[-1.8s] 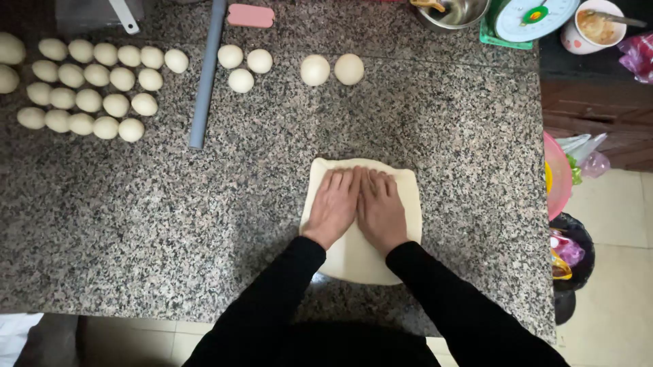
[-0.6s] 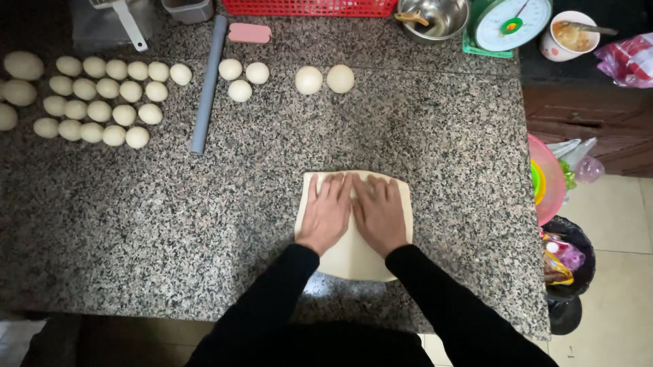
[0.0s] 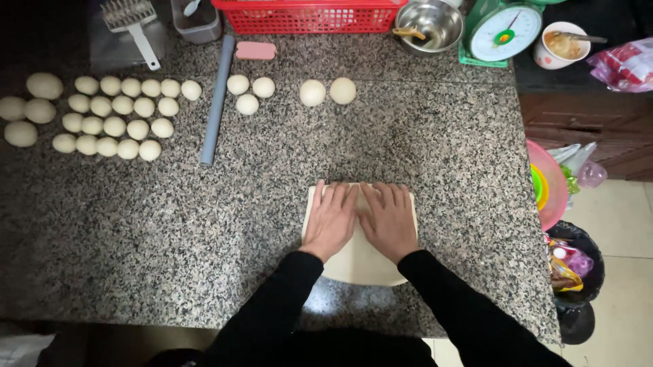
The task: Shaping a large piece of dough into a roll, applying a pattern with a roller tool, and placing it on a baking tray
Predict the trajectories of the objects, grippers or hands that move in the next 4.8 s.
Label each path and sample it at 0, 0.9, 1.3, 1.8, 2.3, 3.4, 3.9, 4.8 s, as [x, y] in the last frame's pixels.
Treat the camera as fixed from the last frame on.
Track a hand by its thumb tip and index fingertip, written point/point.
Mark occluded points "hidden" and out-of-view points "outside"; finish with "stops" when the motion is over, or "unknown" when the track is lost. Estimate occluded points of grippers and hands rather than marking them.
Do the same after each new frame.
large piece of pale dough: [359, 233] [360, 238] [360, 241] [360, 241] [361, 242] [363, 246] stops
left hand: [354, 213]/[356, 188] [358, 231]/[362, 204] [358, 247]/[359, 219] [361, 247]/[363, 221] [357, 245]/[360, 223] [361, 260]/[364, 234] [362, 271]/[362, 245] [368, 284]/[362, 256]
right hand: [361, 215]/[361, 185] [361, 235]/[363, 206] [361, 245]/[361, 219] [361, 251]/[363, 223] [367, 243]/[368, 222] [367, 264]/[364, 238] [369, 272]/[362, 246] [367, 280]/[364, 252]

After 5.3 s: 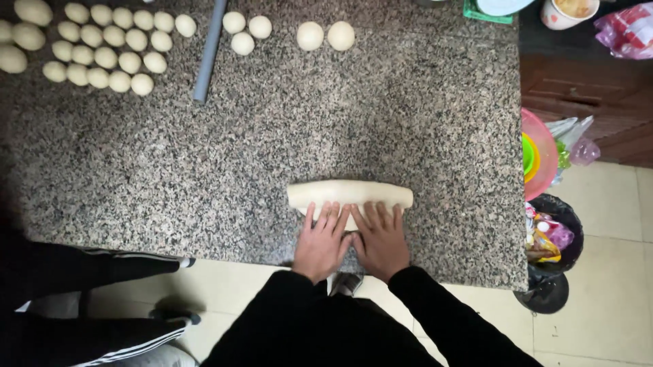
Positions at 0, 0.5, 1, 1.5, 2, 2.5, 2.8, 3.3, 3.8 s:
large piece of pale dough: [350, 200] [351, 203] [350, 207] [350, 208] [350, 211] [350, 215] [351, 216] [349, 221] [351, 239]
left hand: [354, 236]/[350, 208] [348, 225]/[351, 200] [355, 247]/[348, 219] [348, 246]/[352, 218] [349, 251]/[349, 225] [350, 255]/[349, 229] [350, 256]/[349, 231] [352, 261]/[354, 234] [342, 271]/[336, 243]
right hand: [353, 234]/[350, 207] [356, 230]/[356, 200] [354, 246]/[350, 219] [351, 249]/[352, 219] [352, 253]/[350, 226] [354, 257]/[352, 232] [353, 260]/[353, 235] [357, 260]/[355, 238] [362, 272]/[369, 250]

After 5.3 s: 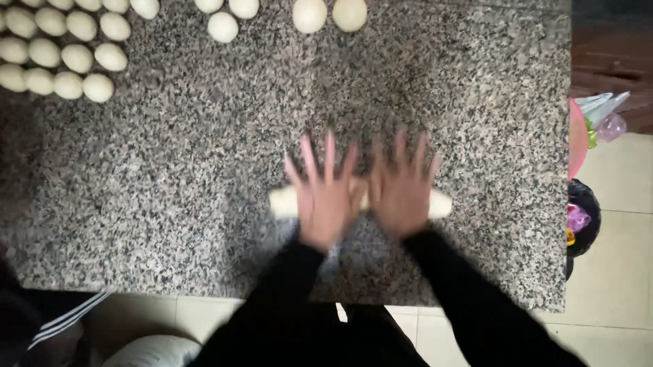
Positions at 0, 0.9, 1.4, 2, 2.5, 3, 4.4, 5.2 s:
large piece of pale dough: [361, 197] [358, 170] [362, 188] [364, 240] [368, 189] [362, 182] [339, 238] [347, 244]
left hand: [365, 181]/[354, 142] [332, 136]/[319, 101] [332, 178]/[317, 138] [369, 290]/[355, 259] [387, 170]/[377, 135] [378, 177]/[353, 126] [304, 263]/[278, 219] [353, 299]/[345, 264]
right hand: [368, 166]/[374, 135] [398, 126]/[408, 90] [392, 166]/[407, 131] [396, 296]/[399, 263] [397, 166]/[402, 128] [404, 146]/[419, 113] [348, 255]/[351, 221] [387, 295]/[388, 268]

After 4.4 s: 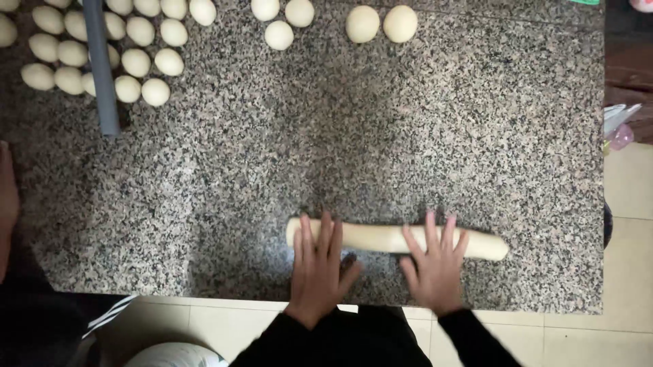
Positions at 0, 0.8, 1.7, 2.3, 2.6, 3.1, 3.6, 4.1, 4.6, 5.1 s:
large piece of pale dough: [396, 240] [400, 246] [410, 222] [401, 247] [397, 222] [395, 241] [404, 189] [400, 243] [413, 222] [405, 177]
left hand: [365, 264]/[340, 221] [408, 300]/[401, 265] [416, 230]/[412, 196] [371, 304]/[369, 268] [364, 230]/[349, 188] [351, 280]/[323, 227] [349, 178]/[348, 139] [428, 284]/[421, 248] [408, 234]/[401, 199] [376, 138]/[350, 104]
right hand: [401, 256]/[404, 224] [440, 296]/[441, 269] [454, 216]/[469, 177] [426, 293]/[439, 261] [370, 218]/[375, 182] [382, 275]/[386, 238] [440, 161]/[449, 123] [441, 270]/[449, 237] [461, 245]/[471, 205] [475, 141]/[498, 102]

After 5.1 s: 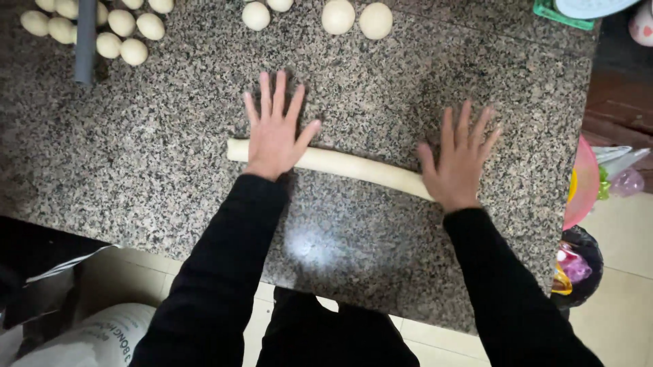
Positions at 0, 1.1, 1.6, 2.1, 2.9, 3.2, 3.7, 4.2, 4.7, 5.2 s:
large piece of pale dough: [345, 165] [328, 226] [323, 227] [333, 226] [320, 227] [331, 222] [337, 233] [348, 199] [349, 199] [344, 233]
left hand: [320, 121]/[301, 84] [227, 217]/[226, 202] [231, 212]/[232, 193] [233, 199]/[241, 197] [285, 210]/[277, 180] [298, 220]/[292, 182] [288, 254]/[286, 222] [297, 187]/[297, 152] [382, 189]/[380, 152] [347, 257]/[355, 230]
right hand: [419, 140]/[447, 104] [232, 224]/[235, 200] [236, 213]/[230, 195] [238, 215]/[234, 196] [327, 214]/[334, 182] [344, 224]/[352, 191] [371, 264]/[376, 232] [398, 216]/[409, 178] [403, 179]/[424, 141] [398, 257]/[407, 225]

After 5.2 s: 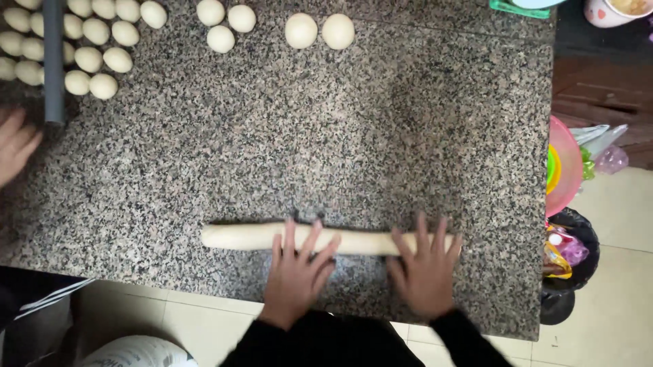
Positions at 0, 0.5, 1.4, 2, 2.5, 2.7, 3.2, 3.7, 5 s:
large piece of pale dough: [331, 241] [322, 229] [309, 235] [315, 224] [324, 187] [326, 215] [330, 211] [323, 237] [295, 225]
left hand: [336, 265]/[341, 237] [302, 241]/[309, 213] [251, 262]/[253, 231] [247, 232]/[248, 200] [334, 158]/[321, 121] [331, 220]/[332, 186] [385, 205]/[379, 165] [337, 266]/[347, 239] [241, 239]/[237, 197]
right hand: [388, 259]/[393, 226] [389, 245]/[404, 214] [297, 263]/[299, 229] [338, 244]/[340, 209] [395, 152]/[409, 118] [390, 228]/[394, 190] [392, 181]/[404, 147] [381, 262]/[386, 228] [278, 245]/[283, 210]

